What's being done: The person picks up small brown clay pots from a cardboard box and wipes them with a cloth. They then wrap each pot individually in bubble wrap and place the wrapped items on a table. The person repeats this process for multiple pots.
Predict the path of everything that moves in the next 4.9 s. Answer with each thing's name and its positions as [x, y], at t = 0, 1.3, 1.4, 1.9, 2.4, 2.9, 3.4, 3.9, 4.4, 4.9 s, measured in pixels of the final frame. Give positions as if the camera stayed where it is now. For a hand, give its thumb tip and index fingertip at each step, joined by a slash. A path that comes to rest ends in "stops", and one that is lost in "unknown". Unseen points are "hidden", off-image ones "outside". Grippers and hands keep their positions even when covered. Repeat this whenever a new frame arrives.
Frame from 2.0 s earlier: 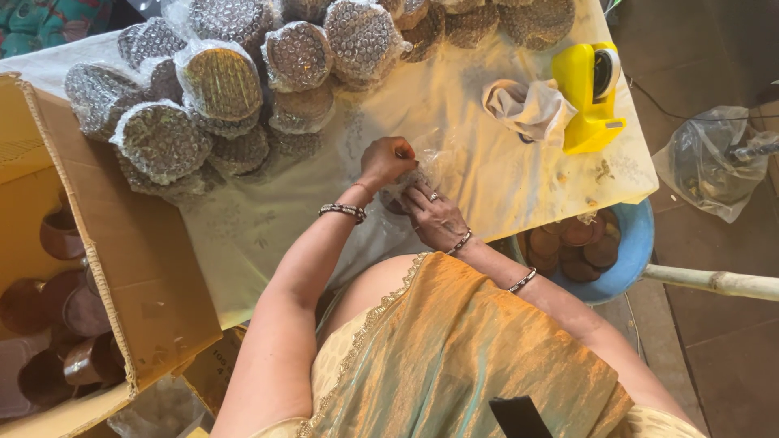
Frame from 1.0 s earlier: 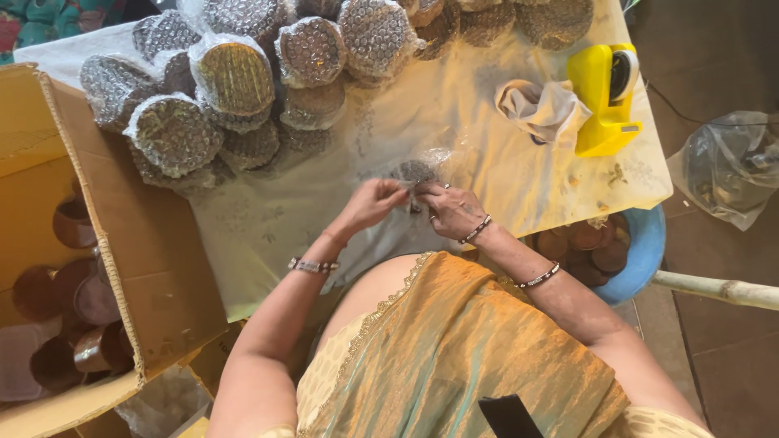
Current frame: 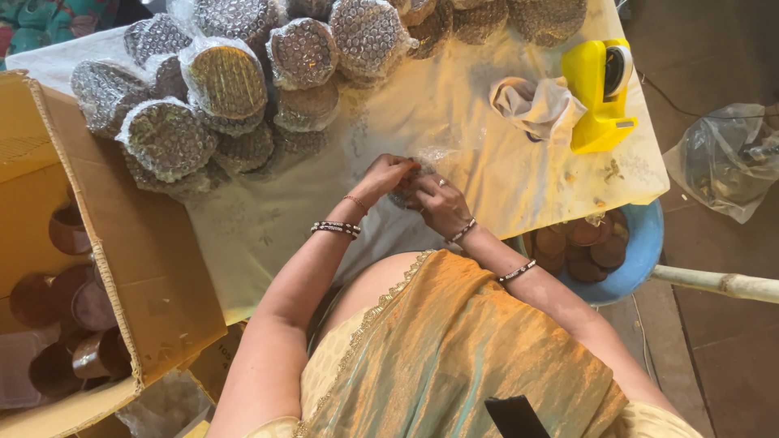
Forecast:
small brown clay pot: [411, 185] [417, 183] [417, 182] [414, 186] [408, 190] [411, 185] [412, 179] [411, 168] [413, 167] [417, 173]
bubble wrap sheet: [416, 176] [427, 175] [428, 174] [416, 182] [412, 183] [414, 179] [413, 178] [410, 163] [414, 160] [417, 167]
left hand: [412, 164]/[419, 169] [418, 195]/[413, 185] [417, 194]/[413, 185] [412, 185]/[398, 169] [394, 195]/[388, 174] [403, 188]/[406, 182] [404, 189]/[396, 150] [410, 179]/[375, 144] [406, 178]/[397, 158] [407, 178]/[398, 165]
right hand: [411, 205]/[410, 195] [463, 143]/[485, 141] [461, 143]/[482, 136] [427, 196]/[416, 185] [413, 211]/[407, 195] [417, 210]/[406, 193] [420, 195]/[447, 167] [425, 167]/[426, 144] [429, 186]/[418, 165] [429, 159]/[438, 150]

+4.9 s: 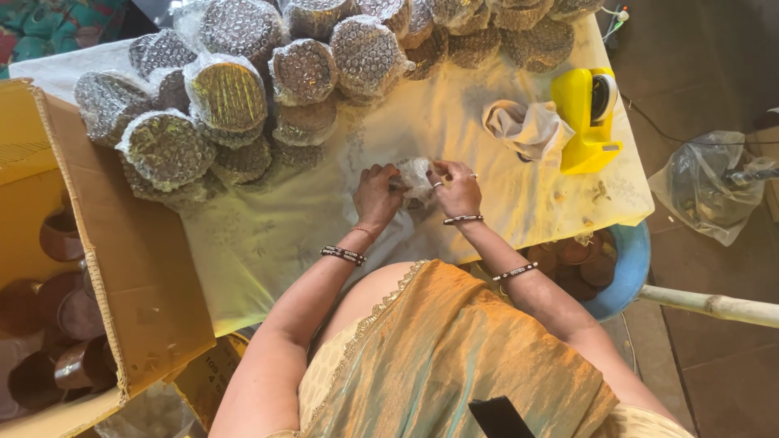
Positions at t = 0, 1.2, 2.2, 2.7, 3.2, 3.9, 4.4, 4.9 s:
bubble wrap sheet: [415, 179] [407, 179] [409, 176] [409, 176] [409, 173] [414, 162] [414, 165] [420, 171]
left hand: [405, 189]/[397, 176] [395, 193]/[397, 178] [401, 180]/[403, 177] [411, 190]/[406, 181] [408, 192]/[408, 180] [409, 185]/[412, 175] stops
right hand: [427, 172]/[436, 163] [416, 192]/[403, 165] [413, 191]/[411, 162] [418, 190]/[413, 164] [421, 190]/[417, 163] [418, 183]/[416, 164] [428, 190]/[422, 170] [620, 125]/[625, 123]

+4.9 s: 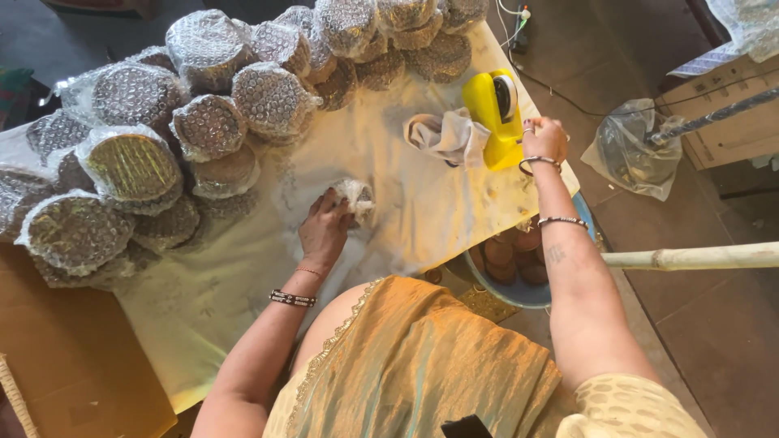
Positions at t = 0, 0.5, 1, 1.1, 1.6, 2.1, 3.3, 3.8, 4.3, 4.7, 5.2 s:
left hand: [349, 217]/[347, 204] [351, 219]/[349, 205] [350, 218]/[347, 204] [349, 218]/[347, 204] [350, 218]/[348, 204] [348, 216]/[347, 210] [345, 222]/[338, 206] [345, 221]/[339, 206] [345, 221]/[339, 206] [361, 233]/[338, 203] [351, 228]/[321, 198]
right hand: [531, 119]/[535, 116] [527, 112]/[526, 121] [527, 153]/[524, 162] [526, 151]/[522, 161] [510, 162]/[510, 157] [345, 195]/[354, 201] [356, 203]/[362, 205] [361, 204]/[373, 208] [375, 204]/[375, 204] [379, 207]/[373, 193] [360, 211]/[358, 203]

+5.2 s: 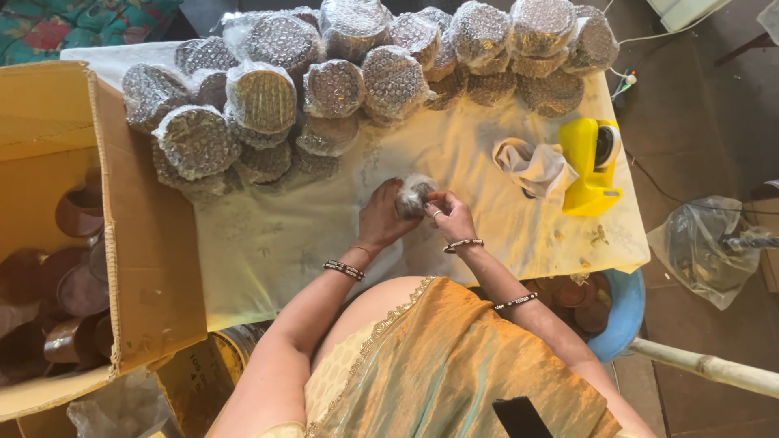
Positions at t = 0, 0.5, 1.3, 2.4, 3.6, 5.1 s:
small brown clay pot: [414, 198] [376, 175] [396, 109] [378, 26] stops
bubble wrap sheet: [414, 196] [373, 175] [396, 109] [378, 26] stops
crumpled beige cloth: [534, 167] [534, 167] [534, 167] [534, 167] [522, 169] [445, 194]
left hand: [419, 220]/[401, 183] [365, 177]/[360, 172] [376, 115]/[375, 107] [408, 137]/[414, 109] [406, 239]/[407, 211] [105, 258]/[74, 242]
right hand: [428, 207]/[429, 199] [457, 217]/[456, 210] [459, 222]/[454, 209] [459, 215]/[455, 209] [533, 172]/[529, 157] [452, 213]/[451, 187]

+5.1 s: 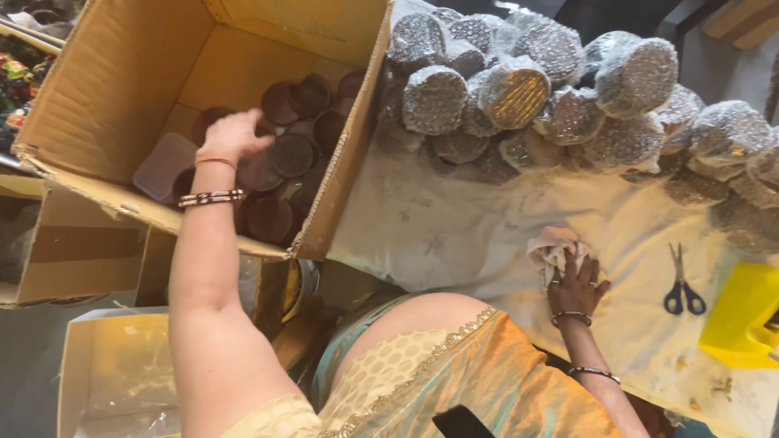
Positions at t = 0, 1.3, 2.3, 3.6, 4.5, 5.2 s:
small brown clay pot: [310, 96] [324, 99] [311, 98] [445, 183] [386, 190] [386, 190]
small brown clay pot: hidden hidden hidden [402, 242] [367, 234] [367, 234]
small brown clay pot: [191, 189] [191, 189] [191, 189] [191, 189] hidden [216, 128]
left hand: [274, 141]/[260, 115] [332, 137]/[336, 101] [326, 142]/[316, 105] [407, 204]/[422, 201] [234, 102]/[229, 91] [234, 142]/[253, 135]

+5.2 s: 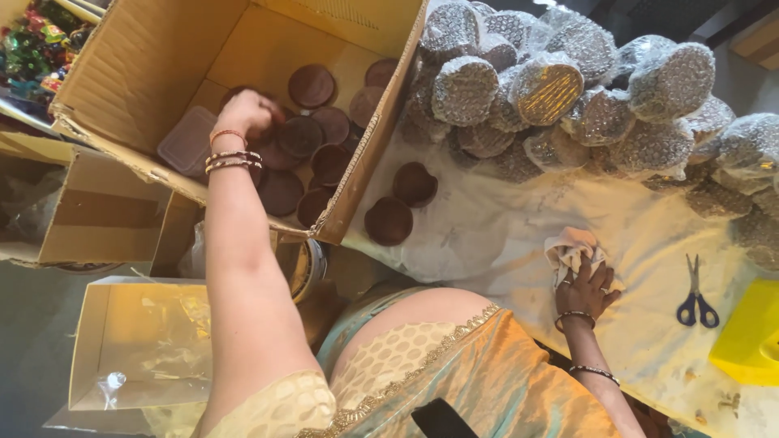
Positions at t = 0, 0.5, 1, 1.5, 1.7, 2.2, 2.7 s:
small brown clay pot: [245, 107] [457, 177] [446, 211] stops
small brown clay pot: [331, 164] [331, 164] [331, 164] [331, 164] [331, 164] [320, 156] [324, 144]
left hand: [260, 122]/[279, 117] [429, 207]/[455, 202] [428, 207]/[442, 205] [300, 175]/[297, 164] [309, 212]/[298, 210] [319, 149]/[312, 146] [306, 102]/[297, 92]

